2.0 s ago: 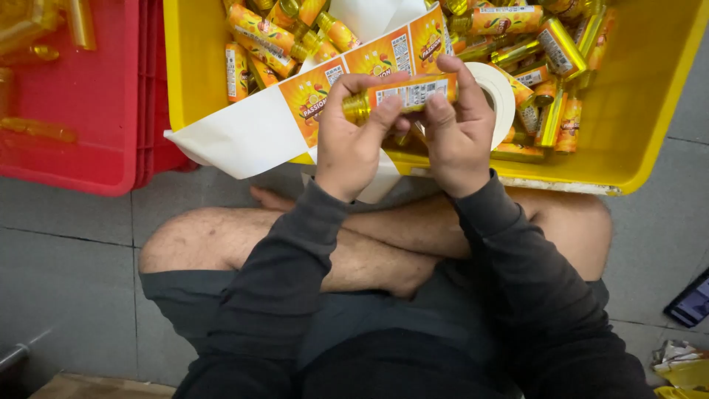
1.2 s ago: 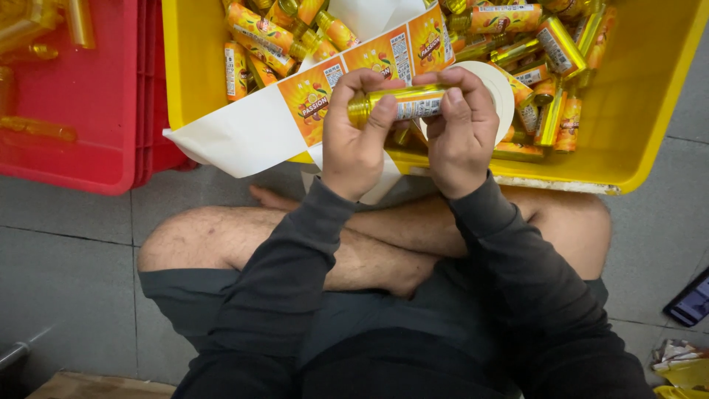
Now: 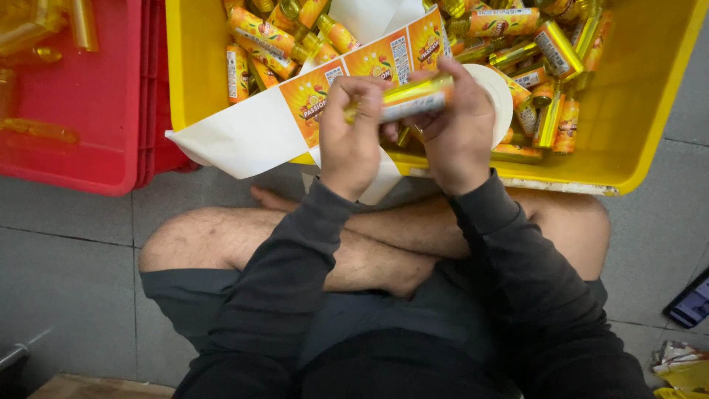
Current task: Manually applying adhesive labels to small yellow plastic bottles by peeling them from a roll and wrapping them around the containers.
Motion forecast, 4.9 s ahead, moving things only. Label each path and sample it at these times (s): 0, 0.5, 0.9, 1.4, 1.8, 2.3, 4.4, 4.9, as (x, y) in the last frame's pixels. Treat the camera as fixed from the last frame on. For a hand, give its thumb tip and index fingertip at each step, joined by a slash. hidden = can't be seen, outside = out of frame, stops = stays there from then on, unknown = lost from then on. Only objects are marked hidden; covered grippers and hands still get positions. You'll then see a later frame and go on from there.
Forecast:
strip of orange labels on white backing: (374, 63) (374, 63) (374, 63) (386, 81) (410, 75) (350, 130) hidden (657, 70)
single orange Passion label: (314, 99) (314, 99) (314, 99) (339, 96) (375, 128) (338, 188) hidden (449, 107)
left hand: (375, 95)/(374, 98) (395, 107)/(373, 96) (386, 111)/(373, 95) (355, 99)/(326, 47) (348, 117)/(341, 68) (300, 175)/(300, 95) (455, 279)/(441, 141) (360, 131)/(339, 75)
right hand: (463, 82)/(443, 62) (433, 97)/(434, 64) (440, 94)/(436, 61) (461, 79)/(462, 50) (360, 164)/(409, 96) (337, 238)/(346, 164) unknown

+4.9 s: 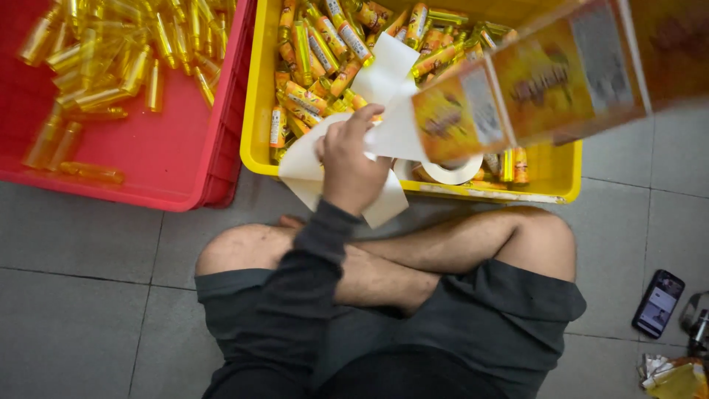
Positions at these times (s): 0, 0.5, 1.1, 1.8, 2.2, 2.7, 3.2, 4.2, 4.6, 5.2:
strip of orange labels on white backing: (559, 78) (496, 65) (462, 94) (455, 97) (458, 106) (464, 114) (452, 113) (441, 91) (466, 102) (466, 102)
single orange Passion label: (460, 114) (367, 126) (389, 174) (387, 202) (408, 203) (409, 195) (392, 180) (495, 125) (215, 146) (109, 66)
left hand: (396, 146)/(384, 109) (339, 162)/(344, 151) (380, 214)/(381, 171) (380, 236)/(364, 235) (386, 235)/(385, 229) (379, 224)/(385, 216) (388, 210)/(389, 213) (353, 168)/(332, 122) (205, 163)/(193, 139) (95, 105)/(86, 90)

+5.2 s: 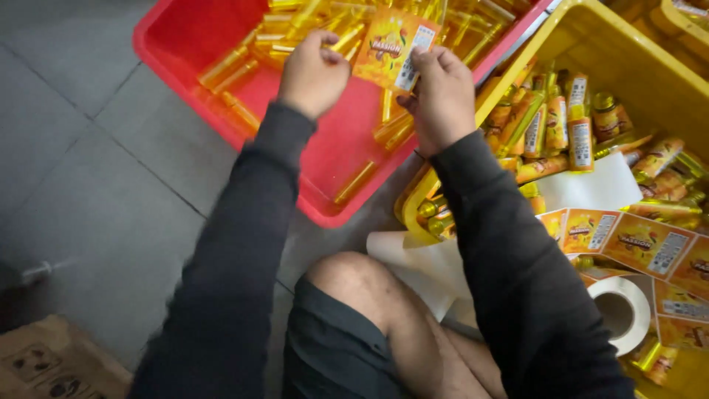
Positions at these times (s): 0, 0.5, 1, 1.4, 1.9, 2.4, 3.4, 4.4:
single orange Passion label: (395, 50) (515, 136) outside (676, 296) (665, 281) (683, 300) (667, 292) (666, 294)
translucent yellow plastic bottle: hidden hidden (662, 235) (616, 245) (617, 235) (650, 252) (656, 260) (645, 263)
left hand: (331, 62)/(332, 43) (350, 57)/(340, 23) (665, 274)/(678, 243) (611, 265)/(617, 228) (631, 244)/(619, 216) (654, 262)/(651, 224) (656, 260)/(667, 232) (639, 261)/(657, 239)
right hand: (423, 52)/(414, 57) (543, 155)/(540, 144) outside (687, 305)/(694, 300) (677, 284)/(683, 281) (698, 301)/(707, 300) (680, 296)/(691, 292) (676, 296)/(691, 291)

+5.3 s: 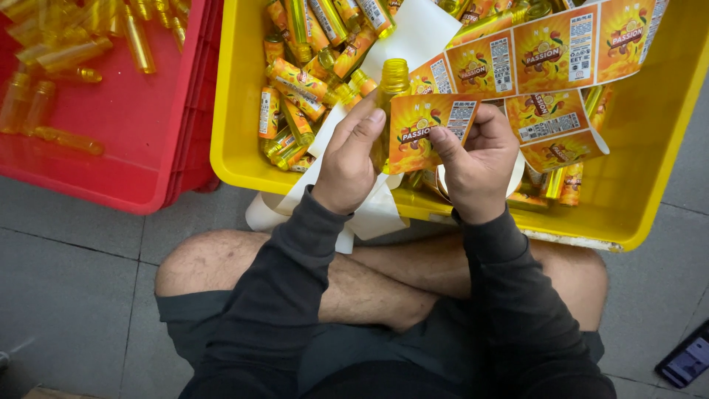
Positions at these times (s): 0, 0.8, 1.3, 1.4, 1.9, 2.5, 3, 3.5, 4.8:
single orange Passion label: (431, 133) (426, 135) (413, 141) (409, 143) (413, 148) (410, 150) (412, 145) (418, 136) (409, 135)
translucent yellow plastic bottle: (390, 114) (392, 120) (384, 125) (378, 126) (381, 128) (385, 133) (383, 128) (391, 122) (377, 117)
left hand: (372, 117)/(395, 83) (392, 135)/(409, 85) (382, 115)/(407, 90) (365, 108)/(405, 109) (383, 122)/(409, 113) (372, 118)/(407, 117) (394, 124)/(404, 124) (415, 155)/(413, 113) (367, 100)/(396, 92)
right hand: (434, 130)/(455, 116) (429, 134)/(450, 118) (448, 123)/(457, 125) (457, 117)/(461, 121) (438, 146)/(439, 140) (433, 140)/(429, 143) (436, 133)/(435, 137) (446, 123)/(442, 131) (430, 128)/(432, 133)

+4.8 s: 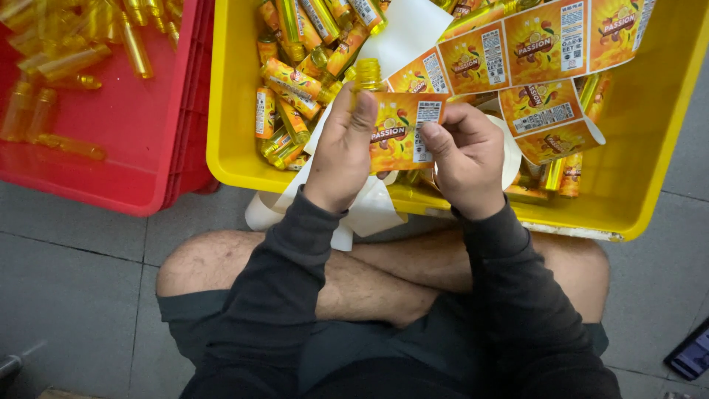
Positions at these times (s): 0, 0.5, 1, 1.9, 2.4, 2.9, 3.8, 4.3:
single orange Passion label: (403, 131) (405, 135) (394, 143) (405, 129) (408, 124) (398, 134) (389, 146) (402, 131)
translucent yellow plastic bottle: (370, 114) (379, 119) (371, 124) (386, 117) (386, 111) (380, 120) (370, 127) (389, 117)
left hand: (359, 97)/(389, 88) (399, 131)/(398, 100) (384, 111)/(386, 109) (412, 175)/(372, 85) (396, 131)/(388, 82) (384, 114)/(391, 91) (388, 105)/(390, 113) (404, 170)/(380, 61)
right hand: (424, 124)/(426, 129) (430, 124)/(430, 132) (412, 137)/(416, 140) (430, 119)/(430, 125) (429, 117)/(430, 125) (415, 127)/(418, 133) (398, 145)/(401, 149) (423, 130)/(422, 128)

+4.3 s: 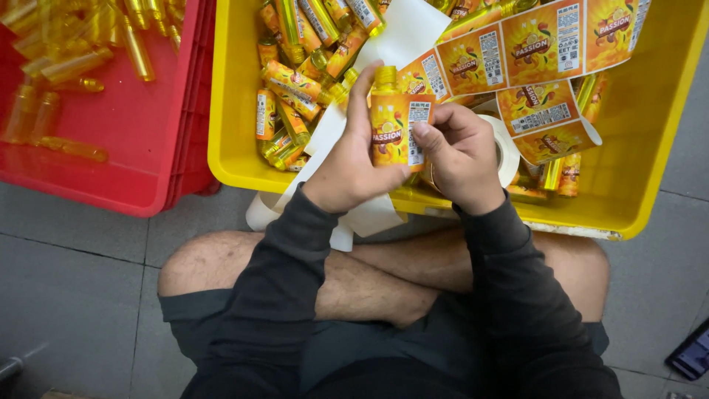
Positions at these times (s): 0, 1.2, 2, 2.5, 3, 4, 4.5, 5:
single orange Passion label: (400, 132) (384, 146) (393, 129) (390, 140) (381, 129) (365, 126) (369, 117) (416, 116)
translucent yellow plastic bottle: (387, 119) (365, 126) (378, 116) (374, 122) (372, 120) (356, 118) (357, 110) (403, 117)
left hand: (402, 170)/(377, 64) (367, 107)/(384, 102) (376, 129)/(381, 85) (387, 113)/(387, 91) (383, 125)/(386, 104) (373, 122)/(371, 104) (362, 107)/(358, 82) (404, 131)/(395, 96)
right hand: (420, 131)/(420, 129) (398, 139)/(399, 149) (415, 127)/(410, 138) (399, 139)/(396, 142) (386, 149)/(389, 140) (384, 157)/(391, 132) (379, 156)/(391, 130) (408, 131)/(439, 82)

